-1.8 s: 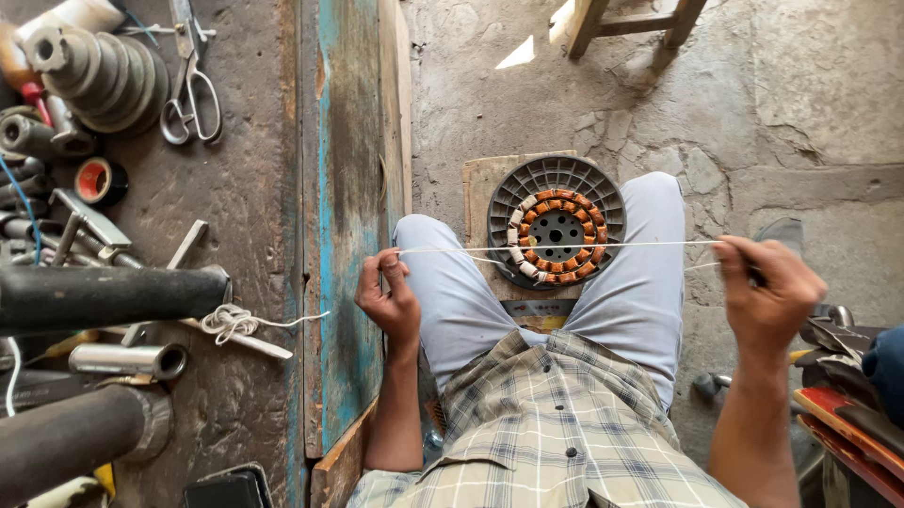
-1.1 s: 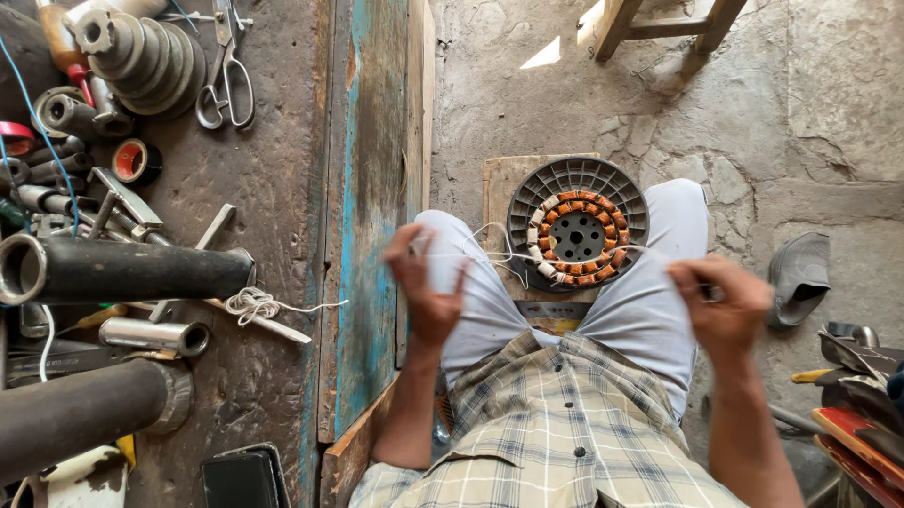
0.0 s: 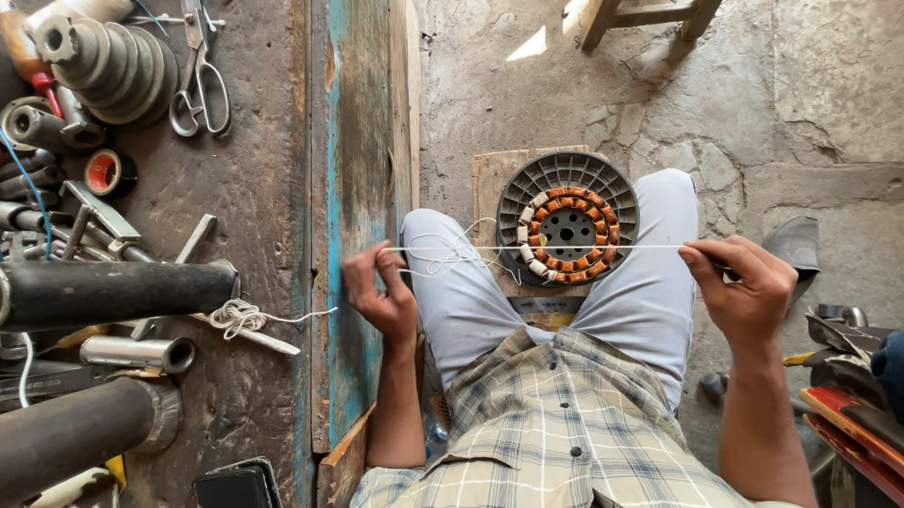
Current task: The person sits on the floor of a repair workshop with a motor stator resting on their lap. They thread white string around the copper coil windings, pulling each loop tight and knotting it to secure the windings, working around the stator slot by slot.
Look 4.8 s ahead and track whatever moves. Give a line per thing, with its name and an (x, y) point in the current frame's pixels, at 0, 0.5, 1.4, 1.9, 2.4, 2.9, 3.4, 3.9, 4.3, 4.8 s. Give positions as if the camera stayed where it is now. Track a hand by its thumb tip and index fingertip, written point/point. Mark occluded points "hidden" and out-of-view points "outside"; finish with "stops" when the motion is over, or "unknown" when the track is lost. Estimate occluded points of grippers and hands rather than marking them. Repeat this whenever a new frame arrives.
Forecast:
white string: (537, 247) (538, 269) (545, 278) (559, 294) (535, 308) (562, 287) (566, 293) (566, 290) (545, 287) (559, 288)
left hand: (386, 248)/(388, 241) (422, 261)/(435, 268) (466, 261)/(439, 236) (513, 298)/(528, 298) (598, 373)/(567, 371) (556, 315)/(554, 289) (551, 306)/(553, 296) (536, 298)/(540, 290) (480, 270)/(490, 269) (519, 282)/(524, 274)
right hand: (671, 247)/(678, 243) (632, 276)/(639, 269) (599, 293)/(605, 283) (608, 301)/(605, 288) (650, 252)/(651, 237) (605, 289)/(607, 267) (584, 299)/(590, 288) (607, 297)/(613, 287) (605, 284)/(615, 283) (606, 272)/(612, 269)

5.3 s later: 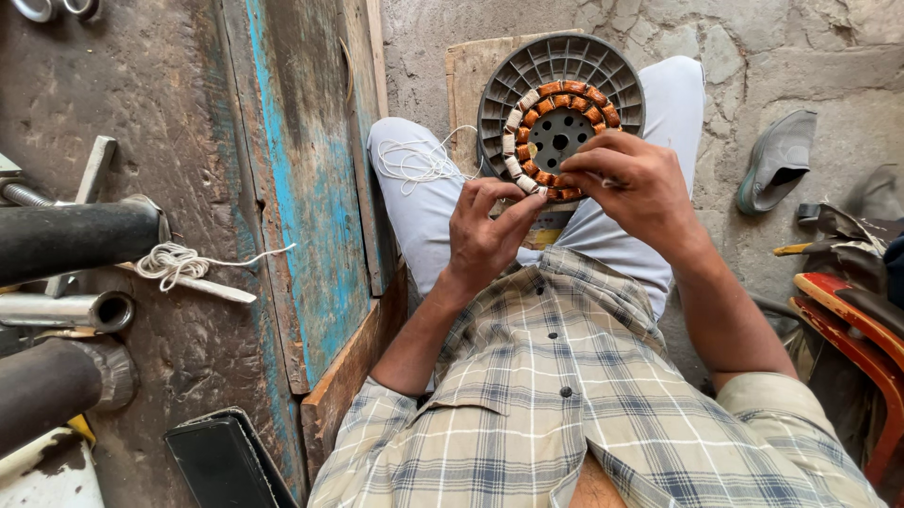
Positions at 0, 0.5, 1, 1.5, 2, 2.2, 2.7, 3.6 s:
white string: (544, 193) (527, 223) (535, 197) (497, 193) (493, 194) (521, 194) (519, 188) (614, 181)
left hand: (539, 214)/(543, 197) (547, 241)/(544, 225) (527, 284)/(542, 265) (494, 205)/(525, 210) (484, 208)/(509, 211) (480, 217)/(502, 213) (490, 217)/(505, 215) (497, 224)/(508, 222)
right hand: (570, 176)/(565, 163) (518, 315)/(507, 294) (564, 293)/(547, 252) (751, 132)/(784, 112) (554, 223)/(567, 197) (568, 234)/(559, 236) (650, 169)/(665, 127) (884, 110)/(862, 105)

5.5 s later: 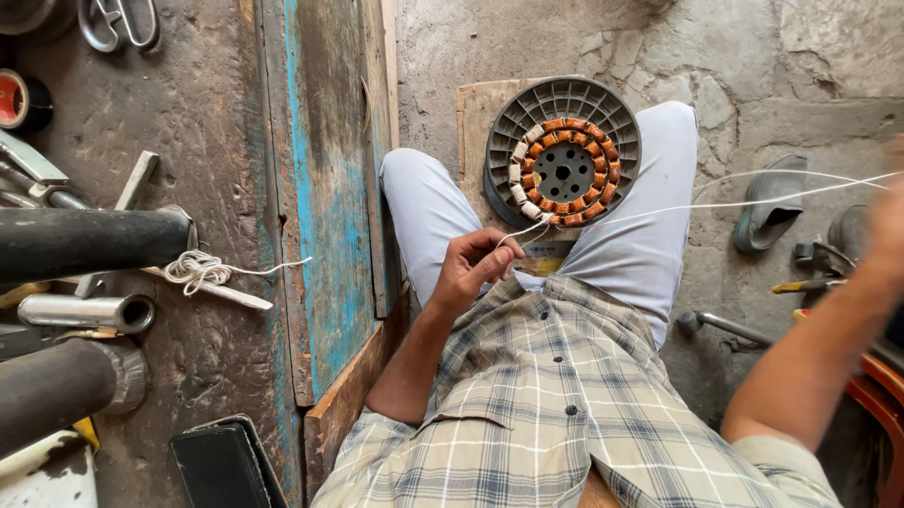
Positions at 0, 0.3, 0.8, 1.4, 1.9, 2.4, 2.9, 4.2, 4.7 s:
white string: (614, 220) (557, 230) (536, 223) (534, 224) (535, 228) (574, 192) (583, 184) (583, 204) (585, 206)
left hand: (505, 253)/(517, 253) (496, 260)/(511, 255) (506, 238)/(520, 223) (518, 243)/(529, 232) (527, 240)/(537, 223) (546, 237)/(550, 220) (557, 228)/(565, 217) (564, 219)/(560, 210) (563, 222)/(560, 209)
right hand: (839, 167)/(880, 139) (614, 254)/(612, 252) (556, 245)/(564, 235) (553, 241)/(548, 223) (552, 247)/(546, 239) (555, 243)/(563, 241) (570, 236)/(578, 235) (589, 241)/(597, 235) (593, 247)/(598, 243)

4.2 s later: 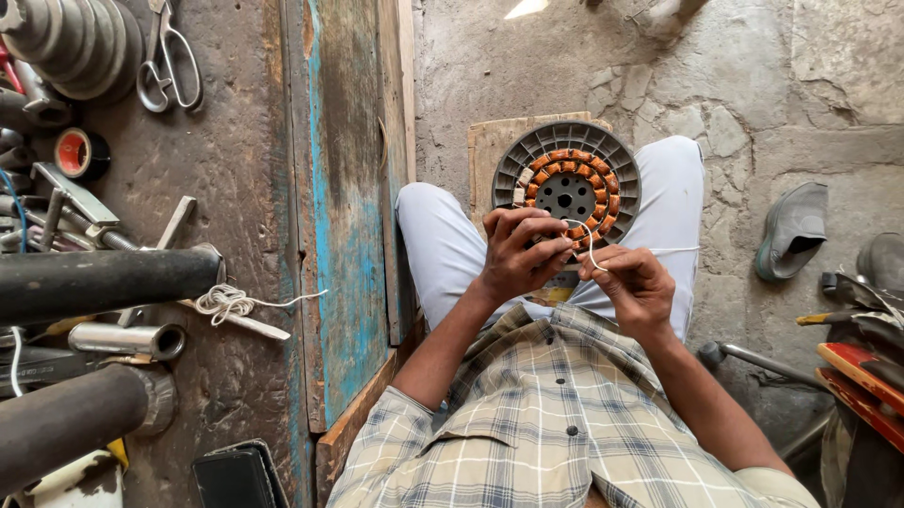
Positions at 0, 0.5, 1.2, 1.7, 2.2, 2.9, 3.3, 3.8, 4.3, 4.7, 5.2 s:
white string: (589, 237) (592, 239) (564, 210) (559, 203) (571, 198) (569, 200) (561, 198) (603, 238) (618, 251) (590, 279) (575, 278)
right hand: (597, 273)/(603, 267) (601, 279)/(605, 275) (573, 220)/(571, 214) (562, 208)/(567, 205) (570, 204)/(585, 204) (570, 207)/(585, 207) (566, 209)/(575, 206) (603, 284)/(596, 272) (678, 266)/(699, 229) (588, 296)/(584, 291) (564, 302)/(566, 290)

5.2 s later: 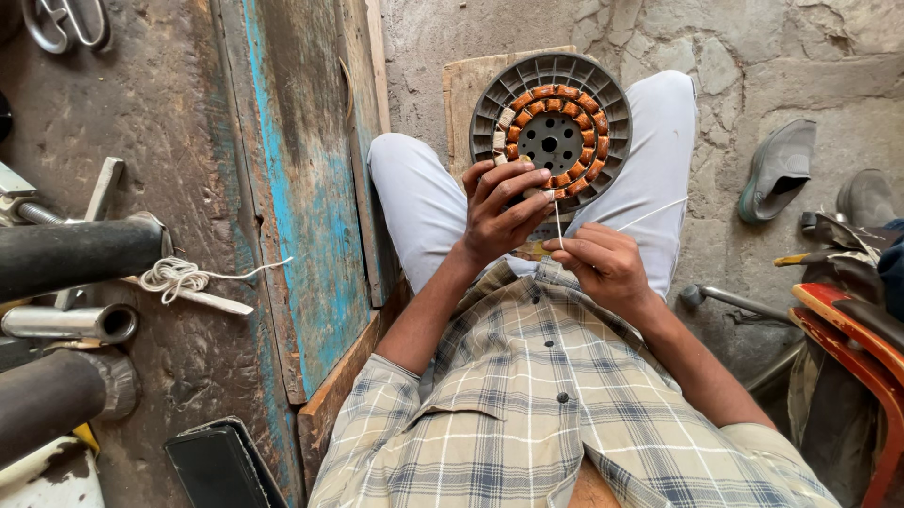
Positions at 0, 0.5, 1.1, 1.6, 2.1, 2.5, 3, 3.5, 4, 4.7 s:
white string: (559, 230) (551, 231) (556, 213) (568, 215) (560, 210) (559, 209) (540, 210) (513, 239) (475, 239) (473, 242)
motor stator with copper coils: (551, 143) (551, 142) (547, 147) (553, 145) (550, 146) (553, 140) (567, 128) (572, 127) stops
left hand: (555, 208)/(549, 198) (553, 207)/(557, 197) (556, 208)/(550, 195) (561, 199)/(548, 190) (560, 200)/(555, 189) (560, 196)/(557, 184) (578, 188)/(571, 174) (586, 185)/(581, 172) (591, 179)/(583, 165) (596, 189)/(590, 175)
right hand: (549, 255)/(550, 243) (539, 258)/(547, 248) (591, 244)/(572, 256) (575, 237)/(571, 250) (551, 253)/(555, 260) (510, 284)/(540, 274) (389, 376)/(377, 357) (317, 485)/(201, 503) (321, 466)/(210, 490) (305, 458)/(217, 455)

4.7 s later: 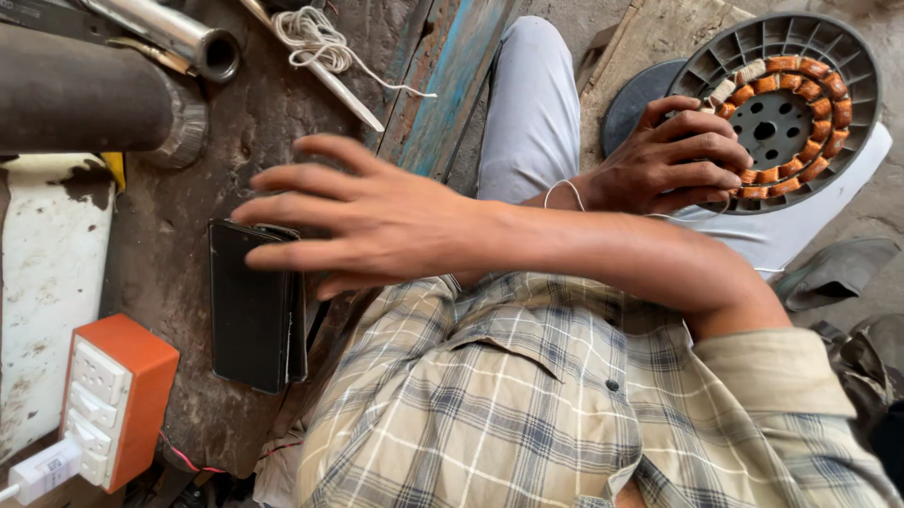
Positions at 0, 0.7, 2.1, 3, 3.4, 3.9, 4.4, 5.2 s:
white string: (572, 186) (595, 223) (684, 231) (662, 204) (652, 225) (673, 198) (669, 178) (658, 178)
motor stator with copper coils: (770, 130) (774, 130) (718, 127) (713, 125) (707, 127) (707, 123) (715, 102) (715, 105)
left hand: (742, 203)/(749, 186) (728, 195)/(736, 180) (676, 188)/(683, 176) (670, 180)/(678, 175) (665, 192)/(675, 182) (669, 181)/(673, 171) (681, 166)/(677, 151) (686, 167)/(676, 151)
right hand: (325, 304)/(253, 259) (357, 306)/(316, 271) (655, 258)/(646, 245) (640, 241)/(627, 245) (682, 225)/(643, 239) (649, 237)/(624, 246) (631, 207)/(618, 219) (627, 218)/(611, 226)

